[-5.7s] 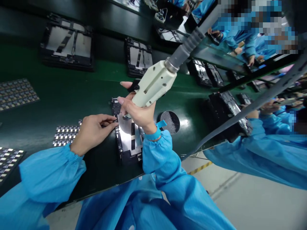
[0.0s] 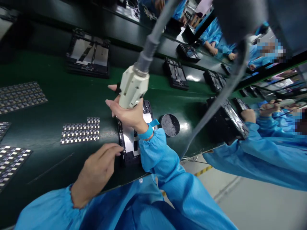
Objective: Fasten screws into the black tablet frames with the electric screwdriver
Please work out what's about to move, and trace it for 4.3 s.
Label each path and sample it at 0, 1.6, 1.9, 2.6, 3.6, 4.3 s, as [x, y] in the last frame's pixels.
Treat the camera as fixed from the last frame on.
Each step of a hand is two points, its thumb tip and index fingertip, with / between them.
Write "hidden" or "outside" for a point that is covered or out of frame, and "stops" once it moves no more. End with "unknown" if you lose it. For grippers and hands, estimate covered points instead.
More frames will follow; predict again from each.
cream electric screwdriver: [133, 88] [155, 109] [160, 106] [203, 115] [198, 110] [160, 95]
right hand: [104, 99]/[108, 87] [148, 133]/[148, 110] [150, 123]/[158, 119] [188, 115]/[186, 111] [184, 110]/[185, 105] [134, 109]/[135, 97]

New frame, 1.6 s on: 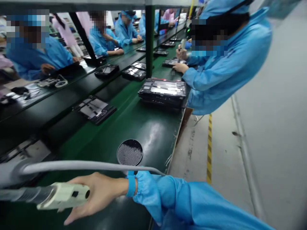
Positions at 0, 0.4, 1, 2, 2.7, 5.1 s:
cream electric screwdriver: [65, 195] [69, 184] [126, 130] [118, 131] [34, 202] [125, 128]
right hand: outside/[58, 207] [67, 221]/[81, 194] [110, 150]/[113, 141] [104, 148]/[107, 138] outside [109, 145]/[112, 137]

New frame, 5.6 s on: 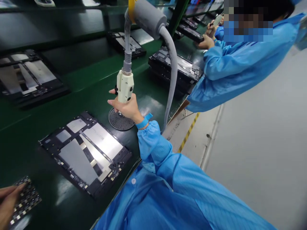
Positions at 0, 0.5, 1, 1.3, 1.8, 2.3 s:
cream electric screwdriver: [125, 86] [124, 85] [28, 118] [17, 120] [17, 124] [22, 129]
right hand: [106, 99]/[110, 94] [100, 99]/[104, 91] outside/[5, 143] outside outside outside

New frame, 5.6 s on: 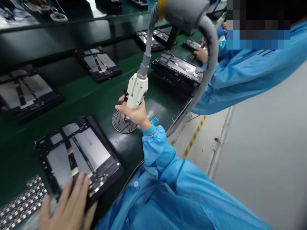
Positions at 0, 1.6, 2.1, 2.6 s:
cream electric screwdriver: [137, 91] [129, 85] [21, 125] [13, 147]
left hand: [97, 197]/[92, 176] [55, 189]/[51, 188] [59, 166]/[62, 166] [58, 165]/[61, 158]
right hand: [112, 105]/[118, 100] [96, 107]/[100, 95] outside outside

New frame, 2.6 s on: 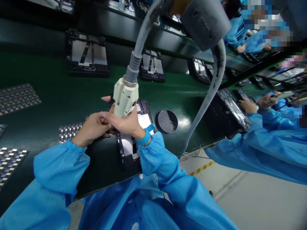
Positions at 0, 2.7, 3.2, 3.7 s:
cream electric screwdriver: [125, 98] [190, 103] [150, 84] [147, 86]
right hand: [99, 113]/[102, 100] [176, 105]/[176, 101] [118, 100]/[123, 95] [118, 98]/[123, 92]

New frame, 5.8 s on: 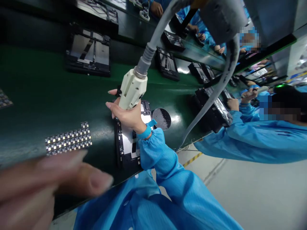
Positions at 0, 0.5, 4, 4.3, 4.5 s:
cream electric screwdriver: [132, 89] [128, 93] [186, 103] [186, 103] [203, 101]
right hand: [102, 102]/[109, 96] [99, 107]/[106, 97] [173, 104]/[174, 100] [173, 104]/[175, 99] [174, 101]/[176, 96]

